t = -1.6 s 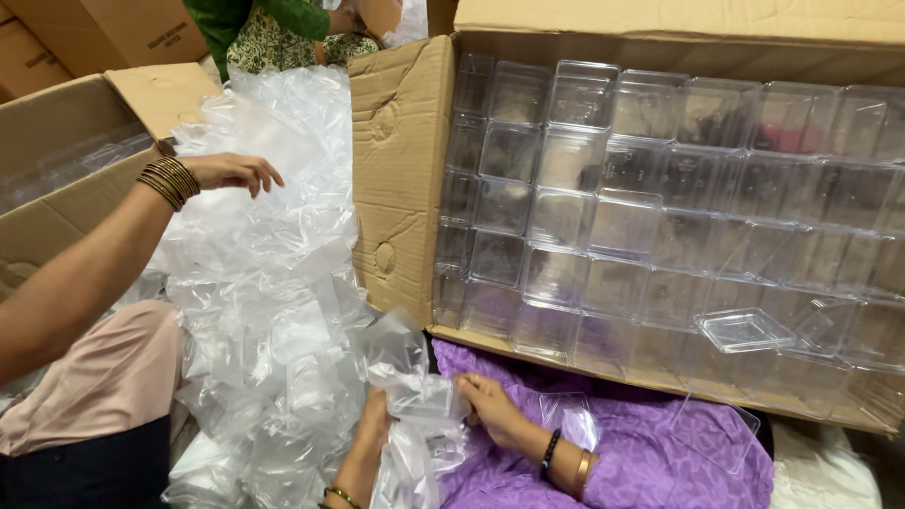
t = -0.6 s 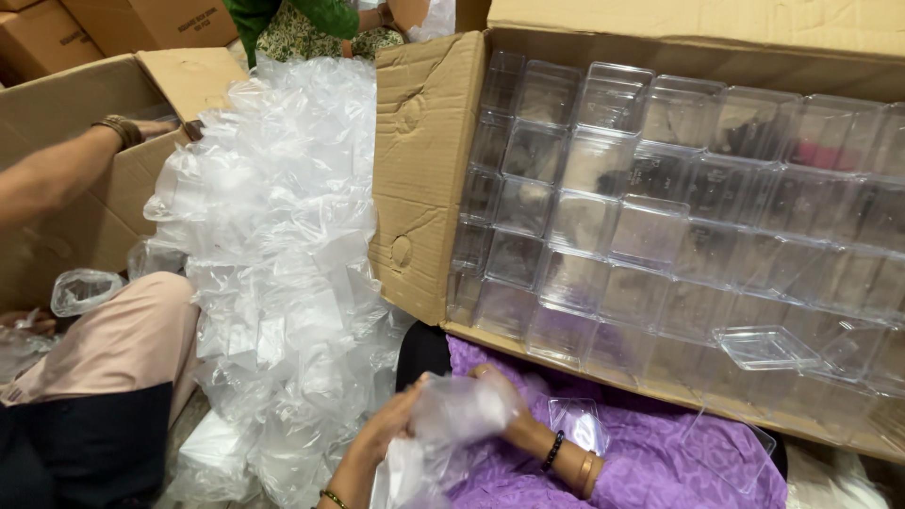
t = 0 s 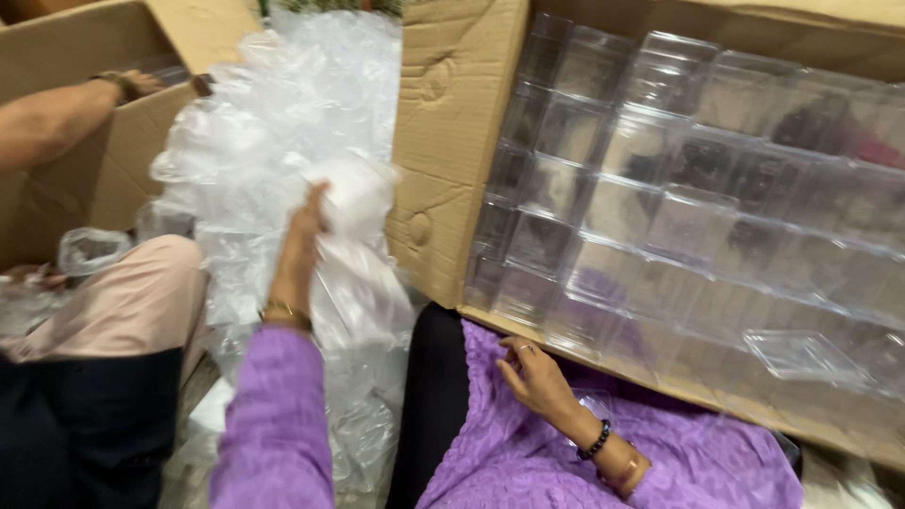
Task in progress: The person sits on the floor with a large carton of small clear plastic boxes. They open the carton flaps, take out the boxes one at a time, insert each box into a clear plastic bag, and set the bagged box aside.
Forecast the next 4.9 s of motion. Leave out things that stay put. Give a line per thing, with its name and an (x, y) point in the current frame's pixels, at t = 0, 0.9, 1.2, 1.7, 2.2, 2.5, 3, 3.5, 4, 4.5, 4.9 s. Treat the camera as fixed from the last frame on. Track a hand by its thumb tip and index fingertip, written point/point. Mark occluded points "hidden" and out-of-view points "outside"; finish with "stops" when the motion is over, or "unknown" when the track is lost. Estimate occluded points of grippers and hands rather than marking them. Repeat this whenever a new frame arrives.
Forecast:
bunch of clear plastic bags: (353, 297) (452, 399) (443, 393) (513, 396) (512, 425) (513, 432) (475, 440) (474, 439) (460, 413) (494, 409) (497, 404)
clear plastic box: (667, 76) (649, 76) (667, 60) (553, 316) (559, 351) (561, 359) (543, 371) (515, 369) (514, 312) (522, 304) (522, 304)
left hand: (327, 180)/(340, 193) (478, 365)/(472, 367) (472, 339)/(466, 330) (548, 337)/(541, 278) (562, 392)/(546, 300) (564, 409)/(552, 308) (516, 324)/(546, 335) (524, 393)/(502, 321) (443, 305)/(465, 299) (503, 333)/(504, 312) (517, 348)/(506, 348)
right hand: (500, 365)/(503, 342) (629, 108)/(685, 34) (654, 95)/(715, 61) (555, 353)/(572, 283) (553, 398)/(583, 309) (558, 409)/(591, 324) (547, 427)/(552, 342) (521, 413)/(527, 348) (497, 327)/(499, 284) (538, 348)/(531, 341) (555, 343)/(544, 351)

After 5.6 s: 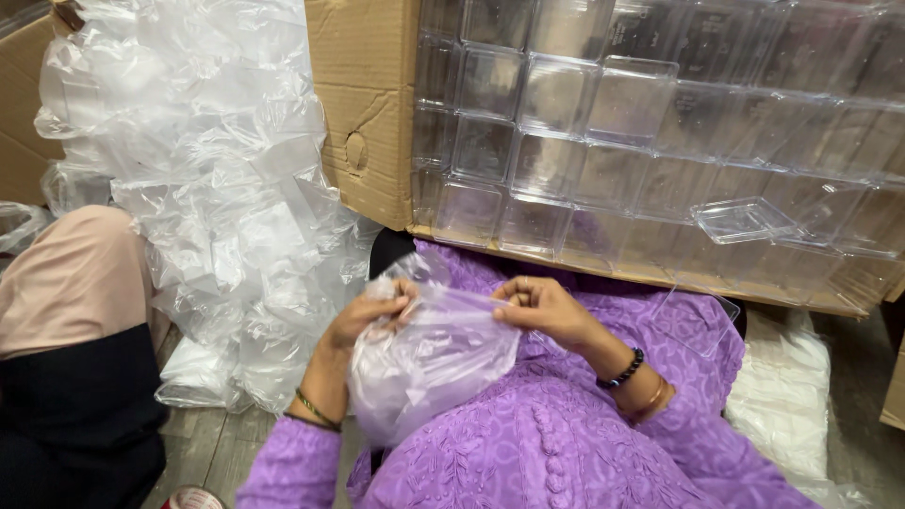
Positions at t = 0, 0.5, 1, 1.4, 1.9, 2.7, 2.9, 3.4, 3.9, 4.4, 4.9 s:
bunch of clear plastic bags: (389, 368) (407, 276) (391, 377) (373, 387) (218, 143) (466, 263) (467, 274) (480, 316) (461, 273) (475, 171) (454, 254)
clear plastic box: (468, 212) (465, 216) (428, 289) (454, 294) (195, 46) hidden hidden hidden hidden hidden hidden
clear plastic box: (570, 25) (570, 25) (570, 25) (570, 25) (570, 25) (570, 25) (570, 25) (570, 25) (570, 25) (563, 19) (473, 160)
clear plastic bag: (452, 339) (450, 222) (420, 294) (456, 307) (201, 53) hidden hidden hidden hidden hidden hidden
clear plastic bag: hidden hidden hidden hidden hidden hidden (491, 246) (500, 282) (506, 219) (535, 87) (475, 196)
left hand: (408, 290)/(422, 287) (431, 213)/(431, 202) (390, 277)/(397, 282) (415, 292)/(428, 285) (229, 50)/(190, 70) (432, 183)/(450, 161) (481, 216)/(473, 190) (498, 248)/(501, 256) (462, 176)/(470, 173) (521, 66)/(527, 80) (419, 124)/(432, 123)
right hand: (499, 297)/(499, 292) (500, 207)/(502, 208) (456, 277)/(459, 288) (418, 260)/(418, 263) (498, 288)/(501, 288) (503, 241)/(504, 212) (514, 220)/(509, 214) (525, 252)/(521, 254) (565, 188)/(561, 173) outside (519, 118)/(517, 136)

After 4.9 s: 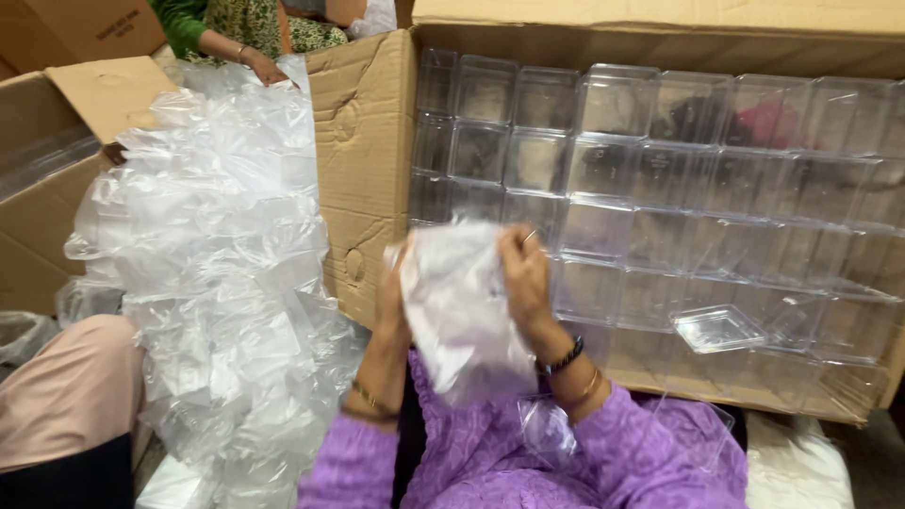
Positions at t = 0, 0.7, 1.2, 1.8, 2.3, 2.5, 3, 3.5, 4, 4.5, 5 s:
bunch of clear plastic bags: (445, 361) (392, 434) (289, 252) (472, 360) (495, 390) (486, 393) (494, 380) (476, 441) (492, 324) (448, 335) (388, 459)
clear plastic box: (460, 276) (414, 339) (261, 186) hidden hidden hidden hidden hidden hidden hidden hidden
clear plastic box: (530, 219) (530, 219) (530, 219) (530, 219) (530, 219) (530, 219) (530, 219) (530, 219) (528, 215) (472, 256) (444, 378)
clear plastic bag: (464, 304) (420, 359) (268, 192) hidden hidden hidden hidden hidden hidden hidden hidden
clear plastic bag: hidden hidden hidden hidden (517, 356) (509, 367) (512, 368) (509, 384) (479, 216) (454, 231) (448, 383)
left hand: (412, 240)/(424, 238) (377, 333)/(386, 329) (285, 163)/(239, 169) (429, 276)/(461, 287) (504, 320)/(504, 314) (502, 328)/(501, 326) (503, 334)/(500, 334) (466, 343)/(490, 352) (489, 231)/(497, 232) (423, 251)/(434, 246) (412, 365)/(438, 348)
right hand: (501, 235)/(501, 251) (442, 339)/(448, 340) (508, 331)/(512, 336) (479, 368)/(473, 353) (546, 320)/(536, 322) (535, 337)/(532, 325) (537, 337)/(530, 336) (556, 321)/(546, 331) (528, 192)/(528, 188) (514, 229)/(519, 244) (450, 308)/(435, 304)

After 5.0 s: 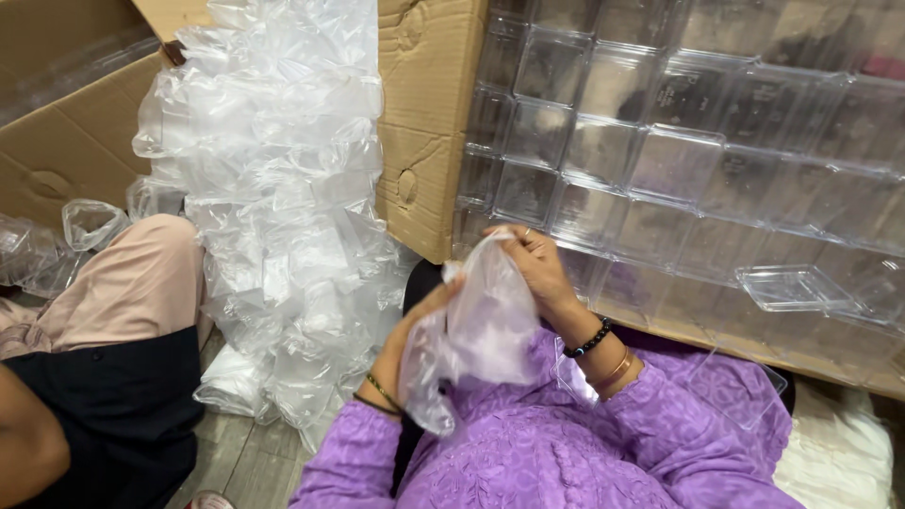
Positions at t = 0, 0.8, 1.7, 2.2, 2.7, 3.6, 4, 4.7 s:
bunch of clear plastic bags: (427, 375) (369, 265) (513, 359) (491, 349) (512, 337) (409, 380) (429, 407) (423, 402)
clear plastic box: (492, 304) (342, 187) hidden hidden hidden hidden hidden hidden
clear plastic box: (587, 219) (587, 219) (587, 219) (587, 219) (581, 203) (419, 314) (447, 326) (441, 328)
clear plastic bag: (489, 314) (345, 191) hidden hidden hidden hidden hidden hidden
clear plastic bag: hidden hidden (539, 327) (546, 309) (523, 198) (406, 314) (439, 333) (433, 334)
left hand: (457, 291)/(482, 279) (376, 193)/(367, 200) (538, 295)/(541, 296) (501, 275)/(509, 274) (524, 243)/(529, 251) (382, 297)/(389, 289) (431, 317)/(433, 311) (437, 313)/(442, 320)
right hand: (499, 240)/(483, 236) (506, 264)/(504, 265) (574, 298)/(565, 307) (593, 254)/(590, 238) (572, 188)/(584, 197) (458, 297)/(458, 312) (494, 289)/(491, 307) (484, 306)/(487, 311)

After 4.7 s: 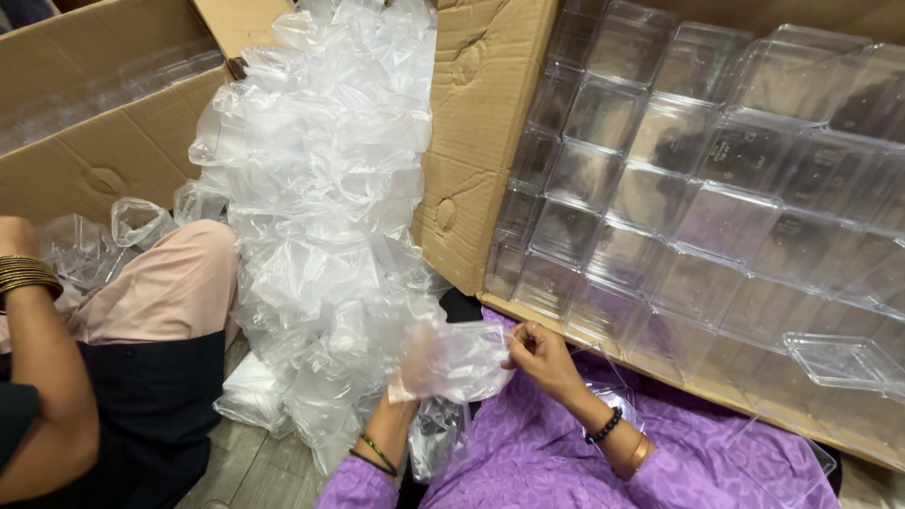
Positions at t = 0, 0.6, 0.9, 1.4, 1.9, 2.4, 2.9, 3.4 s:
bunch of clear plastic bags: (436, 431) (440, 428) (441, 436) (451, 454) (336, 184) (528, 349) (553, 383) (577, 375)
clear plastic box: (464, 359) (476, 358) (476, 360) (505, 388) (338, 114) hidden hidden hidden
clear plastic bag: (452, 362) (471, 364) (469, 369) (519, 398) (340, 118) hidden hidden hidden
left hand: (458, 340)/(462, 347) (443, 328)/(452, 341) (446, 324)/(442, 354) (474, 373)/(504, 384) (347, 93)/(338, 118) (518, 298)/(532, 289) (542, 321)/(555, 304) (587, 340)/(583, 321)
right hand: (508, 340)/(511, 346) (517, 344)/(518, 345) (517, 338)/(515, 343) (509, 336)/(510, 340) (553, 373)/(557, 371) (537, 390)/(557, 311) (565, 382)/(566, 353) (621, 353)/(610, 349)

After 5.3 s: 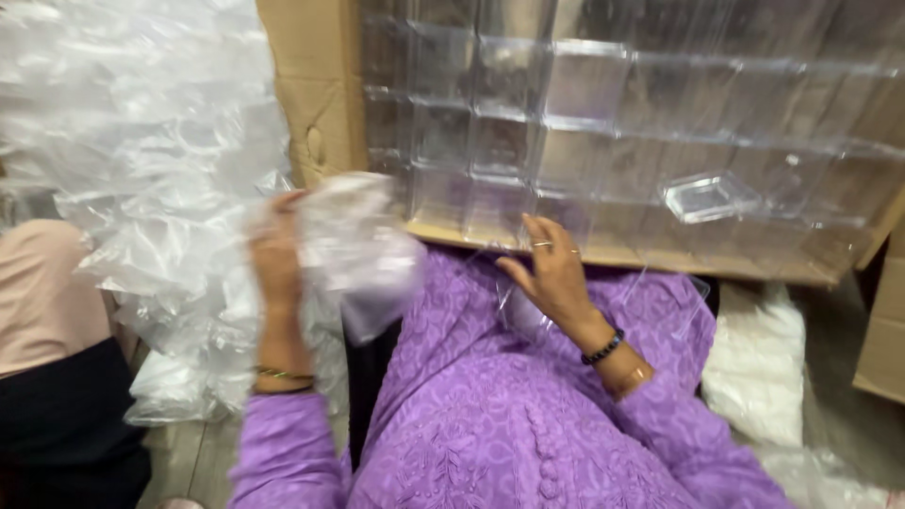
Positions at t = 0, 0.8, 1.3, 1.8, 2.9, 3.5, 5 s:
bunch of clear plastic bags: (361, 276) (409, 249) (407, 315) (458, 322) (454, 299) (447, 272) (430, 273)
clear plastic box: (495, 212) (496, 208) (456, 270) (487, 277) (504, 271) (495, 271) (475, 250)
clear plastic lid: hidden (672, 360) (673, 324) (511, 251) (529, 264) (523, 268) (510, 247)
left hand: (298, 218)/(298, 192) (482, 211)/(468, 207) (442, 256)/(436, 256) (460, 263)/(495, 241) (508, 307)/(500, 235) (502, 307)/(505, 245) (496, 272)/(478, 210)
right hand: (508, 257)/(527, 216) (637, 372)/(679, 345) (638, 346)/(700, 303) (496, 297)/(528, 231) (514, 316)/(547, 239) (498, 322)/(527, 251) (493, 296)/(508, 228)

